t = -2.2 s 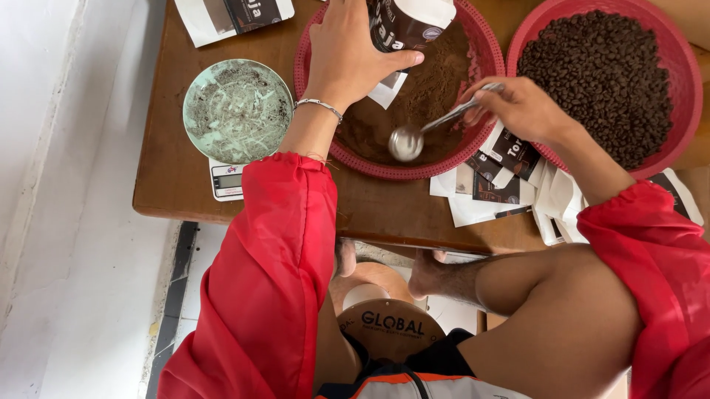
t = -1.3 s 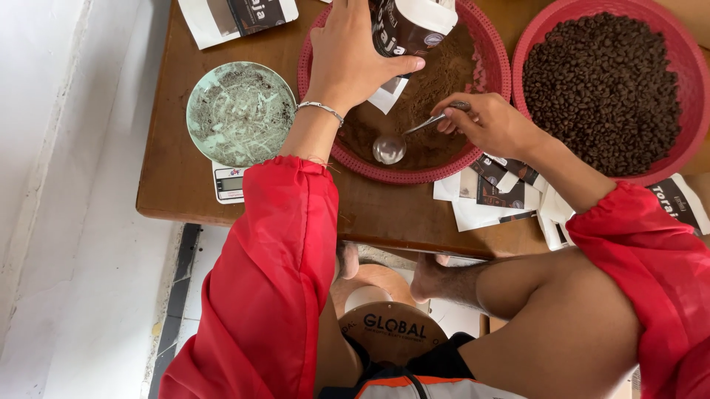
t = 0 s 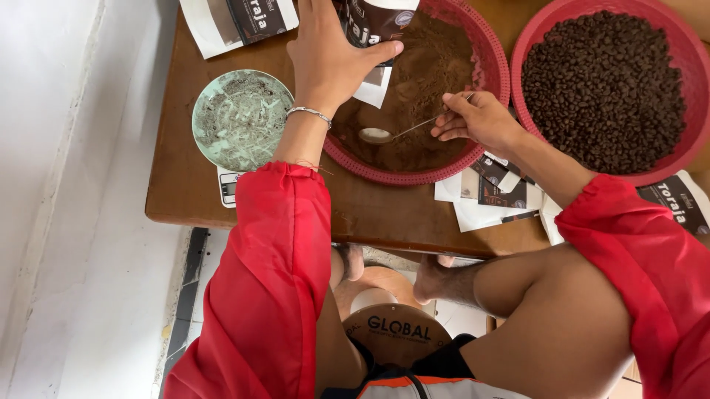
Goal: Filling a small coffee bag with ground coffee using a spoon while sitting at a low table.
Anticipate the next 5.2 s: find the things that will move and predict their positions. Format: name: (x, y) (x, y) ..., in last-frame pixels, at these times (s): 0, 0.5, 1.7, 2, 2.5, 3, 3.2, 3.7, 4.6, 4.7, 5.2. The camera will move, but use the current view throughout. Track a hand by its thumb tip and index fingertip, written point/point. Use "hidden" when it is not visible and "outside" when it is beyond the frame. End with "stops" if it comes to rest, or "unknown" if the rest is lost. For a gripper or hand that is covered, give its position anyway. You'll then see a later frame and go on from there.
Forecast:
open brown and white Toraja coffee bag: (374, 28) (372, 29) (377, 52) (384, 53) (383, 55) (373, 42) (369, 42) (367, 40) (373, 48) stops
metal spoon: (406, 131) (403, 128) (515, 5) (480, 4) (463, 3) (494, 36) (468, 90) (487, 100) (482, 121) (477, 126) (447, 140)
left hand: (396, 44)/outside (393, 47)/outside (388, 89)/(346, 22) (395, 91)/(353, 29) (396, 91)/(352, 28) (386, 75)/(337, 17) (386, 74)/(335, 17) (387, 68)/(335, 14) (389, 76)/(344, 22) stops
right hand: (448, 95)/(443, 113) (444, 97)/(440, 113) (568, 14)/(575, 14) (527, 31)/(544, 23) (490, 68)/(501, 48) (515, 55)/(523, 52) (486, 96)/(497, 85) (505, 116)/(521, 101) (491, 118)/(508, 110) (483, 120)/(503, 112) (465, 120)/(473, 121)

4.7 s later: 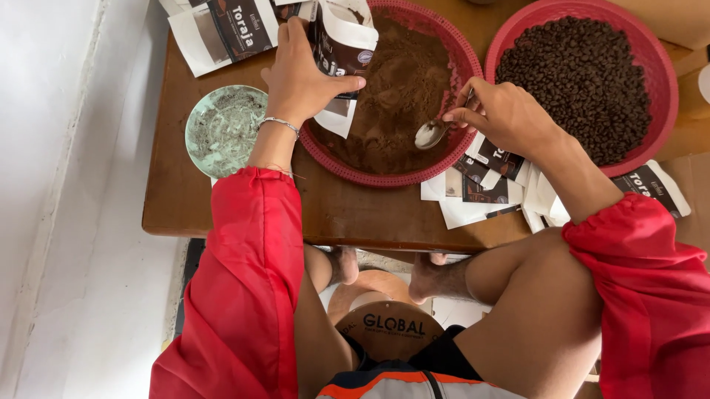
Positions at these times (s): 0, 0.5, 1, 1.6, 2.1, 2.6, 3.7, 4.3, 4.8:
open brown and white Toraja coffee bag: (343, 57) (345, 59) (340, 54) (345, 58) (340, 58) (342, 74) (369, 73) (355, 69) (359, 69)
metal spoon: (444, 123) (416, 138) (389, 138) (391, 123) (396, 115) (440, 44) (431, 15) (460, 56) (465, 58)
left hand: (359, 82)/(313, 35) (361, 84)/(314, 33) (360, 74)/(299, 8) (364, 79)/(306, 13) (358, 79)/(306, 30) (357, 102)/(312, 52) (382, 102)/(334, 43) (373, 96)/(324, 38) (374, 97)/(330, 45)
right hand: (448, 117)/(468, 108) (430, 118)/(439, 119) (423, 105)/(424, 118) (420, 100)/(414, 117) (419, 107)/(422, 108) (475, 61)/(486, 54) (473, 63)/(480, 57) (496, 68)/(497, 59) (483, 78)/(481, 62)

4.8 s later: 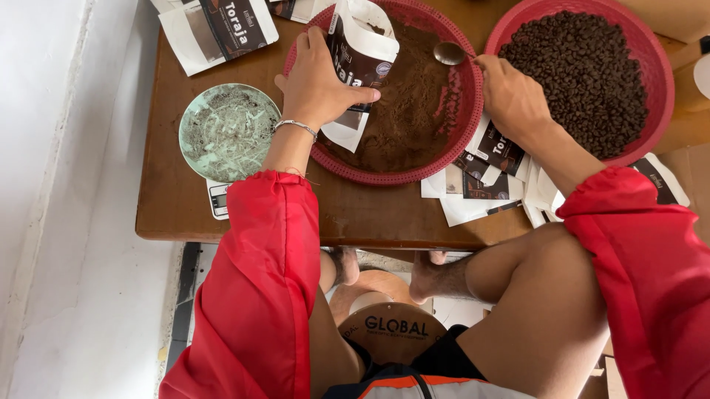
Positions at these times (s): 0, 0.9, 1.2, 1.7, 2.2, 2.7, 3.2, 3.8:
open brown and white Toraja coffee bag: (359, 68) (352, 67) (351, 65) (353, 67) (347, 62) (357, 63) (346, 61) (342, 61)
metal spoon: (466, 57) (461, 80) (452, 53) (454, 38) (459, 74) (425, 93) (462, 59) (435, 66)
left hand: (374, 96)/(329, 43) (367, 97)/(324, 46) (367, 96)/(321, 43) (367, 98)/(323, 48) (363, 92)/(312, 33) (371, 94)/(326, 40) (363, 93)/(315, 36) (355, 94)/(318, 31)
right hand: (483, 77)/(481, 61) (480, 97)/(471, 82) (484, 76)/(471, 58) (470, 56)/(467, 44) (467, 87)/(474, 84) (462, 89)/(448, 81) (483, 77)/(478, 65) (472, 83)/(461, 67)

